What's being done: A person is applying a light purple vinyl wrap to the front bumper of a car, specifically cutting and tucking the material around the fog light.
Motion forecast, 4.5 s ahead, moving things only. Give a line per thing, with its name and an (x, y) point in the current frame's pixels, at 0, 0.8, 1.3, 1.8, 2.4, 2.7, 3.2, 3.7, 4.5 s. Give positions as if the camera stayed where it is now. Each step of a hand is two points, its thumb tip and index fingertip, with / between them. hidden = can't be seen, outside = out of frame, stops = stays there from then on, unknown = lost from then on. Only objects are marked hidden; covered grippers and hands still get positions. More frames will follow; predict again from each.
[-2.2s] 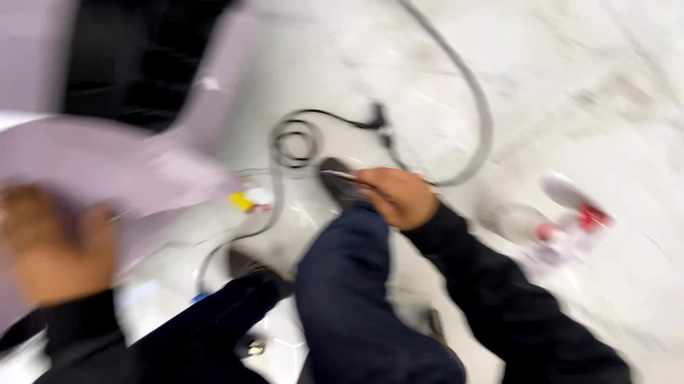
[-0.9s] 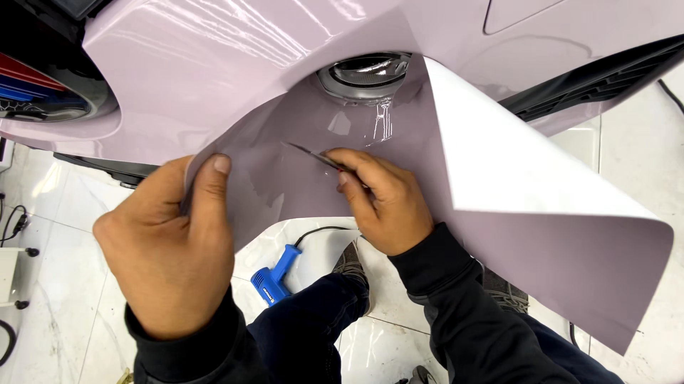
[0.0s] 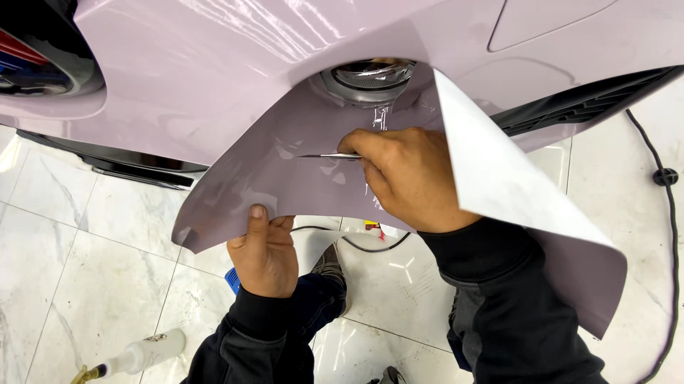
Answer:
slim metal utility knife: (355, 157) (318, 205) (362, 225) (330, 210) (379, 196) (358, 171) (354, 160) (356, 154) (399, 127)
light purple vinyl wrap sheet: (433, 165) (420, 180) (424, 182) (409, 176) (401, 171) (413, 163) (423, 123) (414, 119) (425, 103)
left hand: (259, 208)/(255, 192) (229, 213)/(247, 177) (198, 219)/(209, 184) (151, 218)/(181, 267) (153, 219)/(146, 185) (174, 197)/(147, 180) (182, 168)/(172, 175) (242, 219)/(255, 229) (221, 214)/(193, 214)
right hand: (374, 158)/(349, 150) (343, 219)/(330, 206) (382, 225)/(372, 200) (352, 223)/(345, 206) (391, 220)/(395, 196) (345, 184)/(340, 164) (359, 166)/(351, 160) (362, 166)/(348, 149) (358, 146)/(358, 143)

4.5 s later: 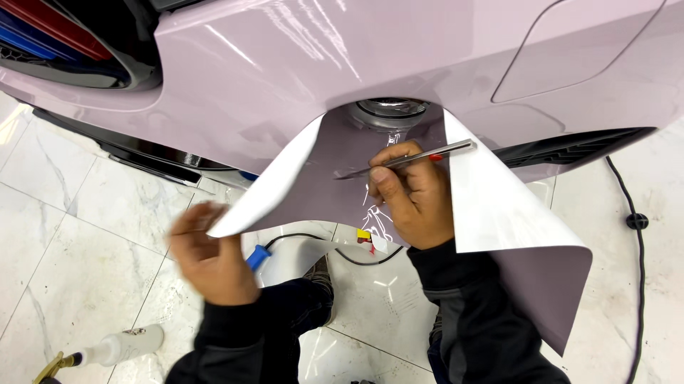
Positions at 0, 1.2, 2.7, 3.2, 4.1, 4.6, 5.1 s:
slim metal utility knife: (406, 159) (381, 159) (378, 140) (380, 137) (387, 131) (393, 127) (391, 150)
light purple vinyl wrap sheet: (427, 139) (425, 189) (427, 185) (430, 183) (434, 185) (436, 183) (446, 190)
left hand: (240, 214)/(214, 212) (238, 214)/(244, 228) (257, 228)/(244, 275) (253, 229)/(252, 266) (256, 232)/(263, 237) (255, 234)/(254, 221) (237, 219)/(238, 225)
right hand: (371, 170)/(371, 167) (351, 160)/(351, 161) (350, 148)/(350, 144) (352, 145)/(350, 142) (357, 138)/(355, 133) (363, 133)/(360, 130) (354, 159)/(356, 160)

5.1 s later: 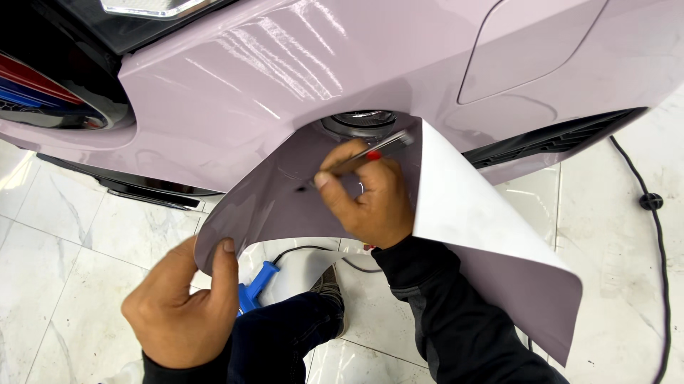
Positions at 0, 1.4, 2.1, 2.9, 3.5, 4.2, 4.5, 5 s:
slim metal utility knife: (359, 159) (419, 174) (357, 171) (341, 166) (340, 170) (346, 172) (345, 177) (347, 182)
light purple vinyl wrap sheet: (423, 192) (424, 206) (485, 165) (476, 170) (475, 171) (470, 169) (463, 169) (464, 173)
left hand: (217, 242)/(219, 248) (237, 201)/(257, 183) (246, 205)/(251, 172) (248, 217)/(259, 176) (266, 234)/(266, 185) (249, 230)/(251, 193) (237, 233)/(250, 204) (237, 231)/(251, 196)
right hand: (323, 172)/(326, 172) (441, 174)/(416, 158) (366, 177)/(350, 164) (353, 164)/(351, 164) (354, 170)/(354, 168) (360, 178)/(348, 172) (359, 181)/(351, 180) (360, 182)/(351, 181)

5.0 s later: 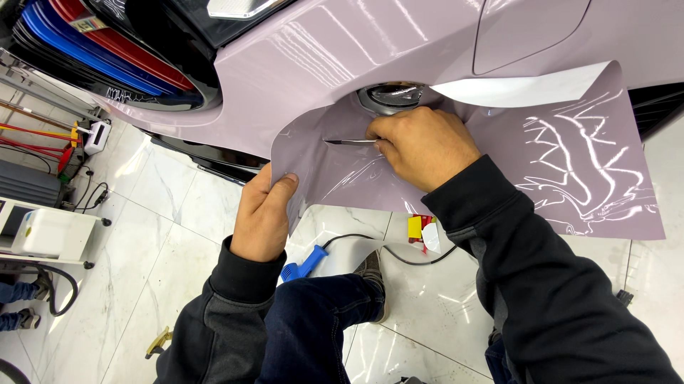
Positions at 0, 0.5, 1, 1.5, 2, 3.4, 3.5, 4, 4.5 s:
slim metal utility knife: (373, 142) (368, 141) (367, 138) (367, 130) (360, 123) (364, 120) (364, 121) (363, 119) (383, 113)
left hand: (287, 180)/(299, 155) (286, 183)/(298, 159) (290, 184)/(304, 155) (285, 194)/(302, 152) (281, 192)/(300, 154) stops
right hand: (383, 142)/(377, 142) (375, 141)/(369, 141) (374, 138)/(367, 138) (374, 126)/(368, 127) (375, 127)/(353, 123) (370, 122)/(353, 116) (370, 123)/(354, 117) (371, 126)/(355, 118) (364, 121)/(354, 115)

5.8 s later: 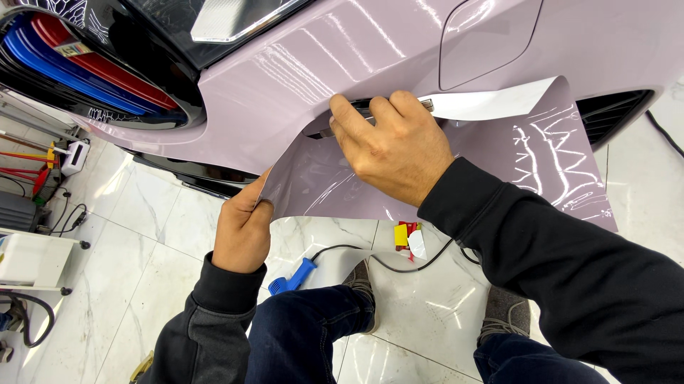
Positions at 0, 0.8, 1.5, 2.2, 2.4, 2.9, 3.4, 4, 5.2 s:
slim metal utility knife: (369, 119) (376, 114) (384, 110) (392, 108) (393, 106) (397, 102) (399, 108) (384, 260) (355, 199)
light purple vinyl wrap sheet: (464, 144) (472, 143) (478, 142) (485, 138) (487, 136) (495, 136) (505, 144) (441, 174) (410, 172)
left hand: (268, 203)/(282, 163) (261, 192)/(276, 186) (256, 187)/(277, 194) (264, 179)/(253, 212) (265, 179)/(255, 212) (283, 164)/(256, 138) (303, 119)/(299, 138) (287, 176)/(279, 184) (287, 173)/(283, 168)
right hand: (355, 128)/(339, 121) (357, 125)/(341, 116) (365, 119)/(346, 110) (365, 99)/(364, 112) (371, 96)/(359, 108) (375, 90)/(363, 102) (363, 112)/(364, 118) (416, 259)/(401, 255) (353, 203)/(349, 201)

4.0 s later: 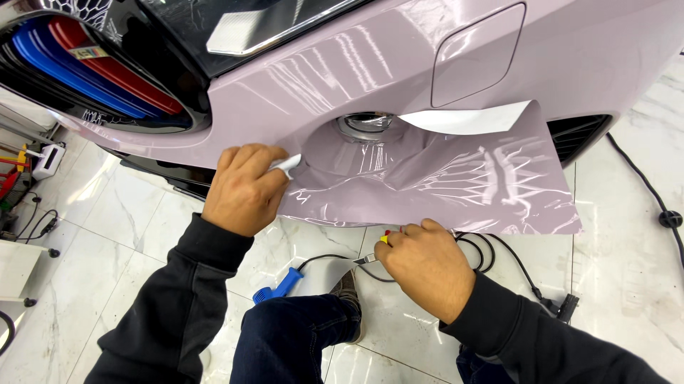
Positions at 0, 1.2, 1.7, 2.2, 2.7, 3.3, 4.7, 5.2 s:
slim metal utility knife: (374, 257) (350, 199) (343, 208) (359, 194) (373, 188) (368, 180) (352, 172) (346, 154)
light purple vinyl wrap sheet: (427, 176) (400, 176) (396, 170) (402, 166) (407, 165) (403, 167) (392, 164) (367, 178)
left hand: (287, 176)/(280, 183) (285, 175)/(282, 170) (288, 188)/(275, 186) (309, 145)/(285, 161) (303, 150)/(285, 162) (306, 137)/(283, 156) (287, 178)/(285, 172) (264, 183)/(275, 179)
right hand: (403, 256)/(390, 252) (348, 202)/(343, 201) (350, 218)/(339, 202) (363, 204)/(353, 186) (374, 199)/(364, 180) (359, 195)/(360, 180) (362, 179)/(352, 165) (357, 156)/(347, 149)

